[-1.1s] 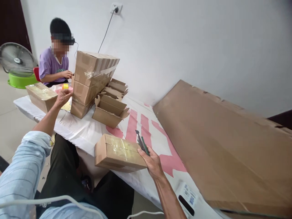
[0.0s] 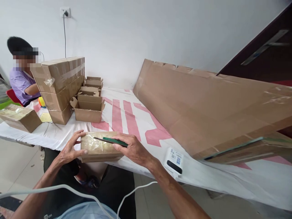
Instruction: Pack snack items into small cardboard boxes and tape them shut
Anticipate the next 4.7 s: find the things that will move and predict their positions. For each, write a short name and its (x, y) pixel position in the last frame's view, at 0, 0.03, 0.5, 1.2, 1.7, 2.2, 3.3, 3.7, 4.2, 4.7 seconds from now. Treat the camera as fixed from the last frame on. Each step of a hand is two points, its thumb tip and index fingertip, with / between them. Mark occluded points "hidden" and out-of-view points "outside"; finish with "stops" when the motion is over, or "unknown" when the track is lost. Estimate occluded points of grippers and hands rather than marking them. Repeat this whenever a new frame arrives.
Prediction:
green utility knife: (112, 141) (111, 142) (100, 140) (98, 139) (142, 127) (130, 142) hidden hidden hidden (140, 150)
yellow snack box: hidden hidden hidden hidden hidden hidden (102, 140) (102, 140) (99, 143) (107, 130)
left hand: (87, 152)/(87, 135) (87, 151)/(86, 135) (86, 150)/(82, 142) (85, 150)/(81, 143) (85, 147)/(82, 142) (85, 135)/(86, 129) (88, 150)/(87, 127) (92, 143)/(88, 128) (85, 141)/(86, 133) (90, 147)/(85, 132)
right hand: (115, 143)/(108, 139) (113, 144)/(106, 140) (104, 141)/(98, 141) (105, 139)/(105, 139) (139, 132)/(137, 133) (129, 136)/(125, 134) (111, 145)/(113, 144) (115, 144)/(116, 141) (112, 144)/(111, 142) (117, 133)/(117, 128)

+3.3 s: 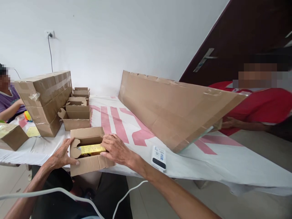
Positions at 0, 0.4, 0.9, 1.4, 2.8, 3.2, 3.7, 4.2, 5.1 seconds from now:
yellow snack box: (93, 149) (93, 149) (89, 152) (95, 138) (77, 122) (79, 114) (81, 117) (81, 116) (52, 90)
left hand: (78, 161)/(77, 137) (83, 153)/(78, 138) (75, 151)/(76, 143) (80, 157)/(75, 142) (73, 130)/(72, 127) (78, 123)/(75, 120) (81, 125)/(77, 123) unknown
right hand: (101, 152)/(103, 151) (105, 151)/(105, 148) (102, 151)/(101, 149) (105, 140)/(105, 135) (82, 127)/(82, 117) (82, 116)/(84, 111) (82, 118)/(84, 115) (82, 118)/(83, 115) (106, 115)/(106, 105)

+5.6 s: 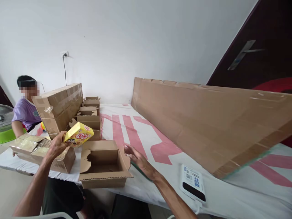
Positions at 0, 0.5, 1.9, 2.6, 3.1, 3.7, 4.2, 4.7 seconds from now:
small brown cardboard box: (104, 166) (102, 164) (108, 158) (108, 155) (106, 153) (103, 155) (107, 168) (99, 155)
yellow snack box: (79, 134) (87, 134) (94, 131) (95, 125) (92, 123) stops
left hand: (72, 142)/(70, 135) (78, 135)/(81, 131) (87, 129)/(90, 123) (89, 124)/(91, 118) (88, 120)/(89, 115) (95, 154)/(94, 141) (84, 159)/(83, 145) (87, 168)/(95, 163)
right hand: (128, 153)/(122, 144) (115, 150)/(113, 139) (123, 146)/(126, 152) (123, 142)/(126, 149) (122, 140)/(125, 148) (113, 154)/(119, 134) (124, 164)/(127, 146) (123, 149)/(119, 146)

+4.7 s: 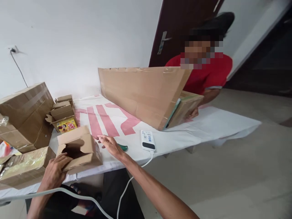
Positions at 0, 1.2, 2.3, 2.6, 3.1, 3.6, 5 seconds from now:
small brown cardboard box: (79, 152) (78, 151) (78, 151) (78, 150) (83, 151) (87, 157) (87, 157)
small white sticker: hidden (103, 153) hidden hidden (103, 143) (96, 151) hidden
left hand: (68, 170)/(76, 161) (63, 167)/(66, 161) (63, 166)/(67, 160) (63, 165)/(67, 160) (73, 174)/(75, 156) (96, 152)/(94, 153) unknown
right hand: (97, 139)/(94, 137) (92, 153)/(92, 153) (95, 150)/(92, 154) (98, 147)/(97, 151) (107, 142)/(105, 147) (98, 151)/(99, 156) (112, 155)/(113, 155)

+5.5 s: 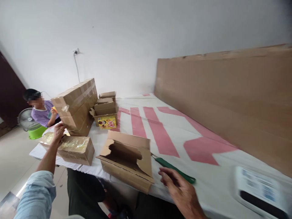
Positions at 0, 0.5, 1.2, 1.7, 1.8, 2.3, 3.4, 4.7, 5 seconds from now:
small brown cardboard box: (127, 162) (127, 152) (121, 149) (120, 151) (120, 151) (118, 151) (119, 151) stops
left hand: (67, 125)/(66, 126) (93, 132)/(94, 125) (107, 155)/(109, 157) (106, 155)/(109, 157) (107, 155)/(109, 157) (106, 155)/(108, 157) (109, 158)/(109, 157) (108, 157)/(109, 157) (110, 158)/(111, 158)
right hand: (158, 170)/(158, 170) (152, 166)/(149, 164) (136, 170)/(138, 163) (133, 165)/(135, 164) (134, 164)/(135, 164) (135, 164)/(134, 159) (139, 164)/(134, 161) (135, 165)/(136, 165) (134, 164)/(134, 164)

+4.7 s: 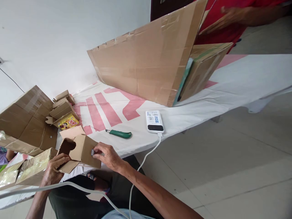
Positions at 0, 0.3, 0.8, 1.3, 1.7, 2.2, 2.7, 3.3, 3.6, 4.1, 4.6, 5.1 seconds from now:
small white sticker: (93, 152) (92, 152) (93, 154) (91, 155) (90, 154) (91, 153) (91, 153) (91, 152) (91, 152) (91, 151) (97, 146) (85, 151)
left hand: (70, 163)/(72, 162) (71, 163)/(73, 162) (71, 163)/(74, 162) (71, 164)/(73, 162) (70, 163)/(71, 165) (69, 162)/(70, 165) (69, 162)/(71, 164) (69, 162)/(70, 164) (68, 162)/(71, 164) (69, 162)/(71, 164) (70, 163)/(77, 160) (79, 159)/(81, 151)
right hand: (93, 155)/(94, 154) (93, 154)/(92, 154) (94, 159)/(88, 145) (92, 157)/(88, 146) (92, 156)/(87, 146) (92, 156)/(88, 147) (91, 157)/(90, 151) (92, 154)/(90, 154) (92, 154)/(90, 155) (92, 154)/(90, 157) (98, 147)/(98, 149) (86, 150)/(87, 153)

